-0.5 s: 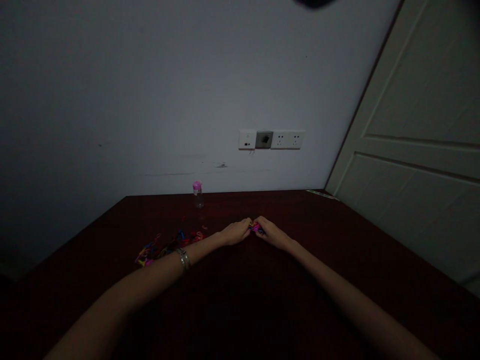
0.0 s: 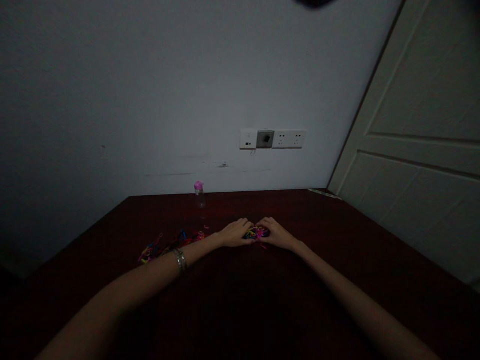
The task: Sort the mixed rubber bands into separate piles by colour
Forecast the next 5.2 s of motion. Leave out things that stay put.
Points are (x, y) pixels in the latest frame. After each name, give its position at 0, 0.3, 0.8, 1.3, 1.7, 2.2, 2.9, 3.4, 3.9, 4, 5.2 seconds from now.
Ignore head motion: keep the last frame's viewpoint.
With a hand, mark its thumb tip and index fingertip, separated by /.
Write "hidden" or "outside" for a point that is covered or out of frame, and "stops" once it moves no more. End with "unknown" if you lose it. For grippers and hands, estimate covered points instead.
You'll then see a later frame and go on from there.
handful of mixed rubber bands: (171, 245) (171, 245) (171, 245) (171, 245) (160, 259) (147, 267) (155, 256) (221, 227) (253, 222) (253, 222) hidden
left hand: (255, 242)/(253, 230) (254, 246)/(253, 225) (203, 221)/(207, 212) (144, 265)/(156, 238) (140, 287)/(157, 247) (141, 280)/(155, 263) (153, 260)/(159, 257) (218, 230)/(222, 228) (250, 225)/(254, 221) (249, 225)/(253, 220) (235, 221)/(243, 217)
right hand: (259, 241)/(256, 228) (261, 250)/(255, 225) (228, 239)/(224, 224) (194, 243)/(196, 228) (181, 260)/(180, 238) (160, 273)/(155, 259) (170, 257)/(164, 254) (231, 228)/(225, 225) (263, 225)/(257, 221) (262, 227)/(257, 220) (256, 217)/(251, 216)

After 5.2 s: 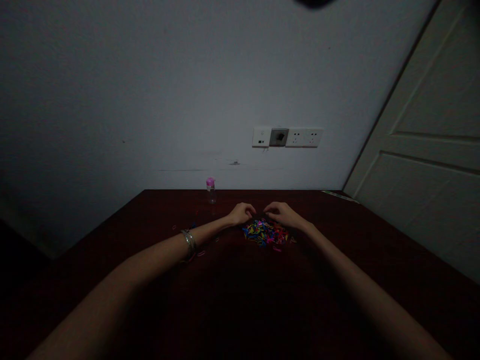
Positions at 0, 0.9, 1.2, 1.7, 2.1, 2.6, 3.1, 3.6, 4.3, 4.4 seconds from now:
left hand: (247, 218)/(255, 215) (195, 214)/(199, 213) (197, 215)/(195, 214) (188, 219)/(189, 220) (175, 231)/(178, 233) (170, 238)/(175, 239) (158, 247)/(162, 245) (152, 269)/(157, 269) (161, 271)/(167, 273) (166, 267)/(173, 268)
right hand: (269, 214)/(264, 213) (222, 238)/(216, 234) (217, 241)/(212, 235) (207, 238)/(199, 240) (199, 231)/(192, 230) (190, 230)/(182, 232) (194, 241)/(186, 237) (194, 254)/(183, 248) (195, 266)/(187, 271) (193, 265)/(184, 270)

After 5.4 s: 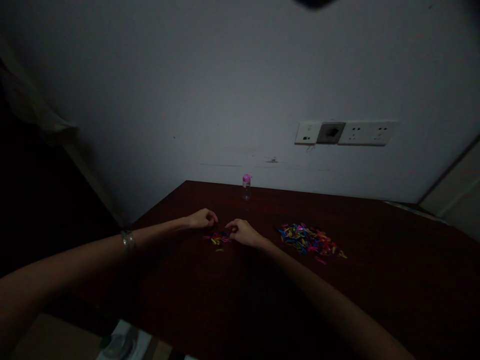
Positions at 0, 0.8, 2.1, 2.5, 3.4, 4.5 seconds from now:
small bunch of mixed rubber bands: (221, 238) (221, 239) (221, 239) (251, 224) hidden hidden
left hand: (210, 227)/(218, 225) (207, 243)/(217, 234) (211, 241)/(216, 242) (244, 225)/(248, 226) (254, 209)/(259, 208) (214, 245)/(217, 234)
right hand: (232, 236)/(225, 229) (226, 248)/(223, 237) (225, 243)/(221, 245) (257, 226)/(252, 225) (286, 223)/(279, 213) (224, 240)/(219, 232)

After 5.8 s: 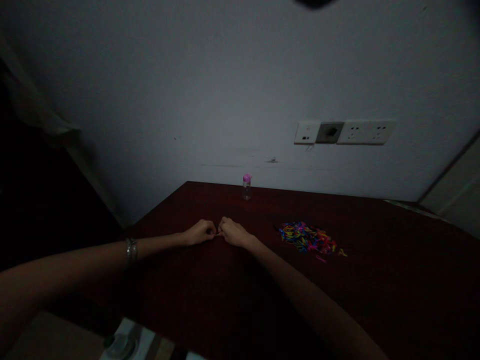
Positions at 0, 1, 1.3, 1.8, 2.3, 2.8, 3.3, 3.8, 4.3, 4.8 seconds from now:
left hand: (213, 236)/(214, 237) (296, 220)/(298, 220) (296, 207)/(297, 204) (249, 192)/(251, 191) (302, 228)/(303, 221) (294, 213)/(295, 211) (298, 228)/(299, 225) (298, 224)/(295, 227) (252, 193)/(247, 195) (252, 190)/(247, 182)
right hand: (222, 233)/(219, 233) (307, 219)/(304, 218) (321, 220)/(316, 220) (315, 223)/(315, 220) (322, 228)/(313, 223) (327, 221)/(320, 215) (321, 233)/(320, 229) (327, 238)/(325, 235) (339, 228)/(336, 231) (342, 231)/(337, 233)

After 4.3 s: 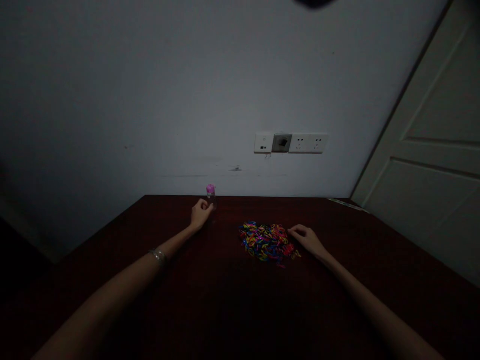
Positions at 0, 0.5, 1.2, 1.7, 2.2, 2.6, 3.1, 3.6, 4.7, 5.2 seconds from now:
small clear bottle with pink cap: (211, 196) (211, 197) (258, 198) (262, 202) stops
left hand: (213, 206)/(208, 208) (215, 202)/(210, 194) (261, 203)/(255, 197) (268, 208)/(260, 202) (268, 209)/(257, 198) (250, 206)/(246, 201) (252, 234)/(252, 234) (253, 247)/(254, 246) (253, 249)/(252, 251) (244, 269)/(243, 268)
right hand: (290, 232)/(289, 235) (293, 234)/(290, 237) (293, 234)/(291, 236) (294, 233)/(292, 236) (294, 234)/(292, 237) (294, 234)/(292, 237) (293, 235)/(291, 238) (294, 239)/(291, 240) (293, 269)/(292, 269) (291, 268)/(293, 270)

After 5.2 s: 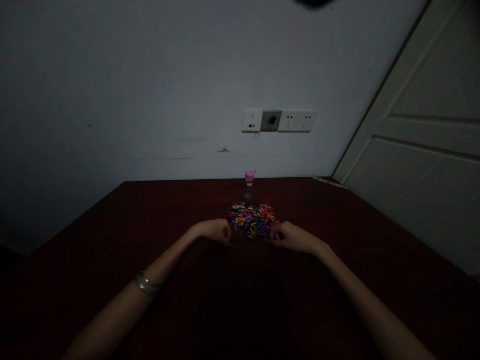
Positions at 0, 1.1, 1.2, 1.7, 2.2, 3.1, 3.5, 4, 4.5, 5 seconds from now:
left hand: (229, 247)/(228, 246) (252, 239)/(252, 236) (251, 238)/(252, 236) (250, 233)/(249, 233) (244, 221)/(244, 225) (244, 222)/(243, 227) (259, 227)/(259, 228) (264, 214)/(263, 218) (259, 216)/(259, 220) (268, 224)/(266, 223)
right hand: (274, 243)/(275, 245) (276, 237)/(273, 236) (276, 237)/(272, 235) (274, 234)/(273, 236) (275, 235)/(272, 235) (285, 237)/(282, 236) (288, 230)/(283, 229) (289, 229)/(285, 229) (287, 228)/(288, 229) (279, 228)/(279, 227)

